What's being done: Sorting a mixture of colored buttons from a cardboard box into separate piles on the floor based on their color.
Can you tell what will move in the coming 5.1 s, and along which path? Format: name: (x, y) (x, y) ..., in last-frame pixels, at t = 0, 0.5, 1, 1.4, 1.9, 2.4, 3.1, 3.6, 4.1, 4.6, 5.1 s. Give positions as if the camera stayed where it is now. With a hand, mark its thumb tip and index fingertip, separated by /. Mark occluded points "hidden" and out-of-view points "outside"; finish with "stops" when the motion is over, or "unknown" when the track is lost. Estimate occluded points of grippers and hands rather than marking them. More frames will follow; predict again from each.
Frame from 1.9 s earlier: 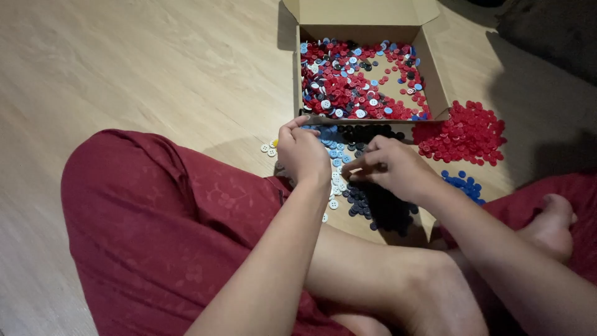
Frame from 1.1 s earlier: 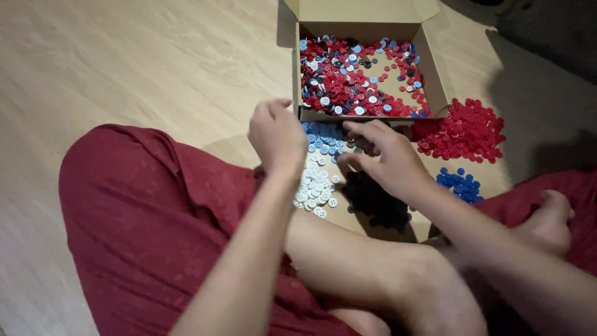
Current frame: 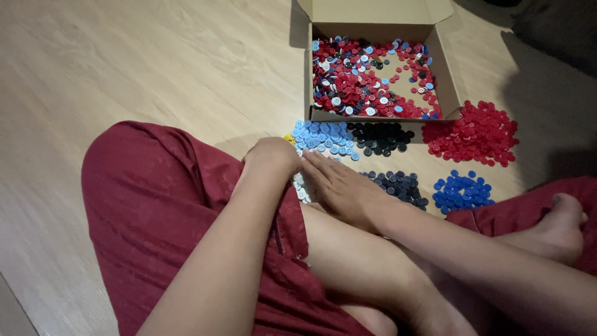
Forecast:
pile of white buttons: (301, 186) (300, 187) (311, 183) (311, 184) (309, 186) (318, 184) (312, 181) (300, 165) stops
left hand: (293, 165)/(281, 156) (290, 161)/(278, 155) (283, 166)/(270, 154) (301, 188)/(279, 166) (291, 170)/(285, 163) (288, 163)/(284, 165) (285, 170)/(283, 164) (290, 180)/(283, 164) (304, 198)/(282, 168) (333, 124)/(375, 135) (366, 133)/(385, 138)
right hand: (306, 205)/(298, 159) (308, 209)/(298, 160) (313, 213)/(314, 137) (309, 215)/(301, 152) (305, 208)/(294, 157) (328, 217)/(335, 159) (315, 209)/(305, 205) (341, 176)/(324, 178) (387, 181)/(387, 179) (389, 134)/(384, 137) (378, 147)/(377, 138)

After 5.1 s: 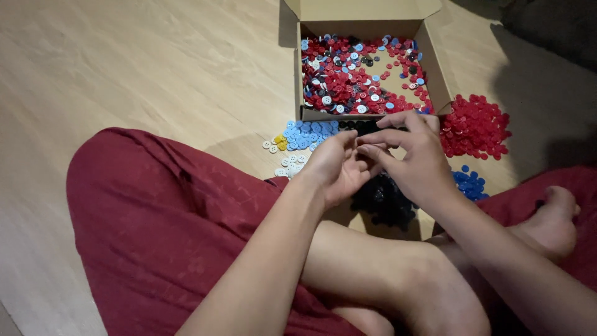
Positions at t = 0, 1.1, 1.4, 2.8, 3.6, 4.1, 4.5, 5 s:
left hand: (356, 133)/(375, 137) (376, 150)/(388, 141) (372, 141)/(381, 135) (351, 144)/(349, 135) (344, 126)/(337, 124) (349, 133)/(341, 130) (358, 132)/(344, 133) (353, 124)/(351, 139)
right hand: (367, 147)/(365, 138) (463, 113)/(459, 119) (460, 131)/(456, 124) (358, 146)/(351, 134) (375, 154)/(375, 143) (375, 186)/(380, 182) (381, 122)/(380, 125) (417, 110)/(422, 113)

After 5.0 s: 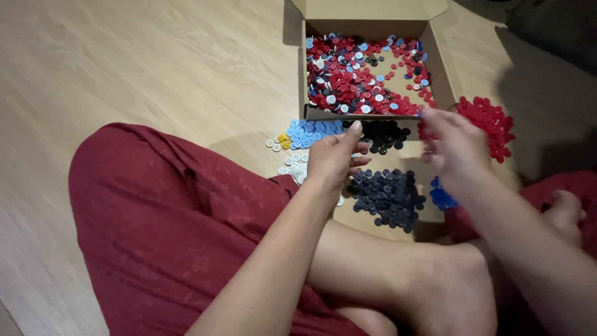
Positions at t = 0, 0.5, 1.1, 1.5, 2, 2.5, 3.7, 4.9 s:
handful of mixed buttons: hidden hidden hidden hidden (351, 107) (356, 103) (339, 147) (337, 146)
left hand: (359, 123)/(357, 139) (348, 124)/(353, 137) (346, 134)/(346, 136) (341, 136)/(346, 136) (342, 135)/(346, 136) (342, 134)/(350, 136) (346, 122)/(373, 114) (344, 127)/(357, 129)
right hand: (425, 111)/(429, 115) (452, 133)/(456, 137) (445, 109)/(440, 106) (359, 101)/(359, 89) (346, 114)/(342, 101) (349, 109)/(348, 99) (339, 144)/(331, 137) (342, 140)/(338, 139)

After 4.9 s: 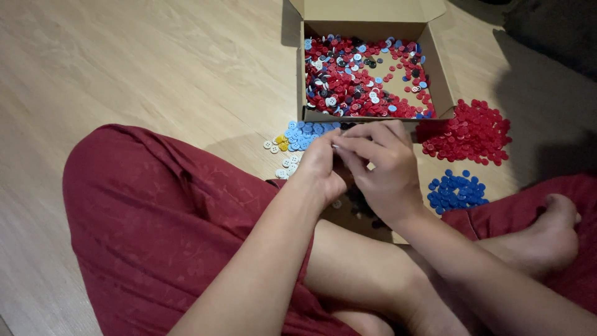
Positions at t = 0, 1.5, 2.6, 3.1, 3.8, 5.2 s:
left hand: (342, 128)/(355, 131) (251, 139)/(271, 141) (318, 122)/(336, 145) (327, 123)/(346, 155) (341, 131)/(348, 153) (350, 133)/(367, 130)
right hand: (341, 142)/(337, 141) (320, 180)/(324, 179) (336, 146)/(327, 135) (336, 149)/(335, 137) (340, 149)/(342, 145) (482, 118)/(480, 126)

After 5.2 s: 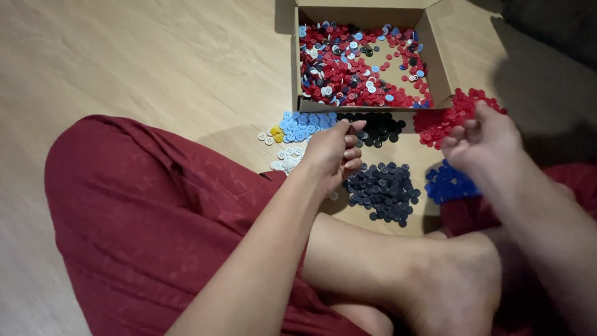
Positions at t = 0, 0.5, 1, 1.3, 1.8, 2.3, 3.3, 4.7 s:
dark navy button: hidden hidden (345, 116) (345, 123) (381, 95) (399, 94) hidden hidden
dark navy button: hidden hidden hidden hidden hidden hidden (355, 126) (366, 163)
left hand: (347, 124)/(364, 122) (354, 117)/(371, 126) (339, 114)/(352, 126) (339, 115)/(347, 131) (332, 117)/(361, 129) (341, 126)/(363, 122) (351, 125)/(367, 122) (325, 129)/(353, 133)
right hand: (481, 108)/(479, 117) (461, 118)/(466, 122) (347, 123)/(347, 110) (348, 128)/(347, 118) (384, 97)/(384, 103) (401, 95)/(394, 99) (382, 168)/(383, 166) (371, 161)/(370, 158)

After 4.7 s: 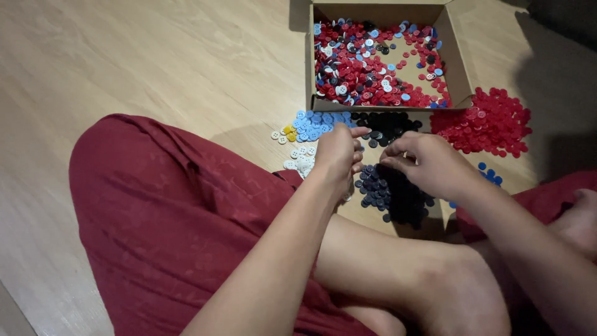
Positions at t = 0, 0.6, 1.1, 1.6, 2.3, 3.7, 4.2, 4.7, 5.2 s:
handful of mixed buttons: hidden hidden hidden hidden hidden hidden hidden (328, 138) (354, 140)
red button: hidden hidden hidden (425, 96) (475, 123) hidden hidden hidden hidden
left hand: (339, 128)/(367, 133) (369, 137)/(383, 143) (367, 127)/(384, 133) (368, 115)/(375, 126) (380, 117)/(371, 137) (353, 117)/(374, 127) (317, 113)/(345, 121) (299, 122)/(332, 114) (333, 114)/(364, 118)
right hand: (385, 162)/(384, 158) (376, 132)/(373, 123) (382, 135)/(377, 131) (429, 98)/(426, 109) (476, 129)/(474, 123) (383, 122)/(382, 112) (372, 131)/(372, 123) (358, 140)/(349, 133) (368, 126)/(366, 111)

